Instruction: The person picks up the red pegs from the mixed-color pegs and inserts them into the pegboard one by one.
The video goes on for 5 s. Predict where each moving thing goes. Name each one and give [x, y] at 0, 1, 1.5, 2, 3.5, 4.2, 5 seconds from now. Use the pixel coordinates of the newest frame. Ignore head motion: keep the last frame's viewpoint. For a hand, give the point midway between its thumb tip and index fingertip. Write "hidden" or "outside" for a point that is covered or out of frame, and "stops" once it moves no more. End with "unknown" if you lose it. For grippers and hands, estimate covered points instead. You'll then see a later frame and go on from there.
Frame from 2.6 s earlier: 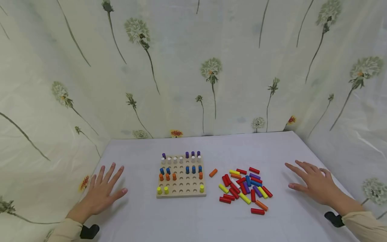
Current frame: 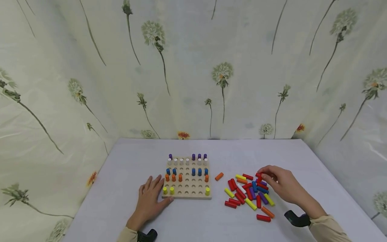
red peg: [259, 175] [195, 175] [172, 180] [168, 184] [166, 185] hidden hidden
right hand: [264, 172] [204, 170] [181, 174] [175, 178] [171, 179] stops

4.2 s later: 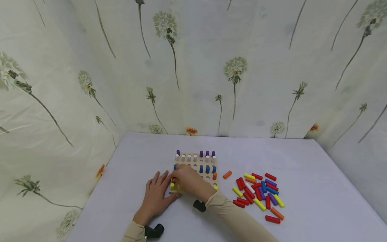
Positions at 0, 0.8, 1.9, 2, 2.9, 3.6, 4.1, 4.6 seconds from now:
right hand: [179, 177] [180, 177] [220, 165] [226, 166] [248, 181] stops

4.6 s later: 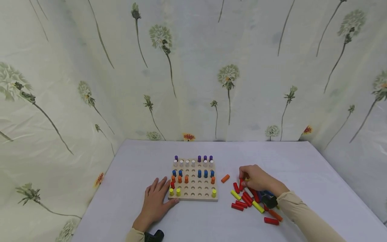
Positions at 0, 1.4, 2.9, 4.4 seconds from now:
red peg: [241, 184] [198, 174] [180, 184] [179, 184]
right hand: [246, 180] [206, 170] [187, 179] [184, 182]

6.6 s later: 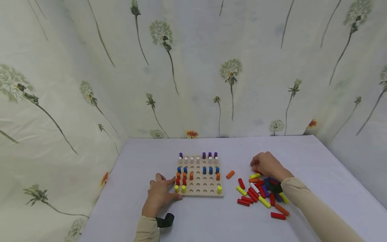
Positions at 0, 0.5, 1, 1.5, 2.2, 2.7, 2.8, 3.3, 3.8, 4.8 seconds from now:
red peg: [258, 171] [257, 170] [256, 170] [256, 170] [251, 164] [225, 165] [218, 168] [198, 176] [193, 182] [191, 183]
right hand: [257, 166] [258, 170] [258, 169] [258, 170] [251, 158] [230, 160] [224, 162] [205, 170] [199, 175] [195, 179]

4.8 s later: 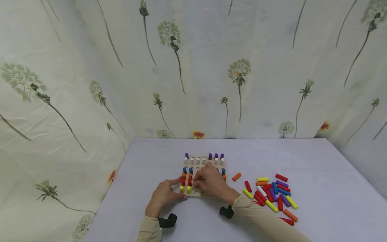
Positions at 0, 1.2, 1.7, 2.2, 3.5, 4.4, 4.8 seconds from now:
red peg: [248, 186] [248, 186] [248, 186] [248, 185] [241, 180] [213, 178] [206, 181]
right hand: [200, 181] [231, 172] [252, 182] [251, 184] [246, 175] [221, 173] [213, 175]

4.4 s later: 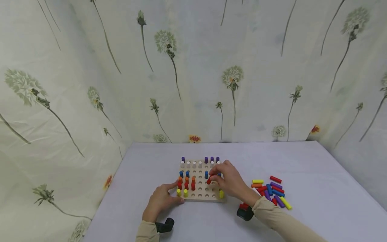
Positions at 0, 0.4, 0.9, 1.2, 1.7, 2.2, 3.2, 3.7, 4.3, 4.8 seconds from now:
red peg: [209, 181] [202, 183] [201, 187] stops
right hand: [217, 175] [209, 177] [208, 181] [207, 181] [205, 183] [204, 184] [232, 187] [245, 203] [243, 207] [243, 206]

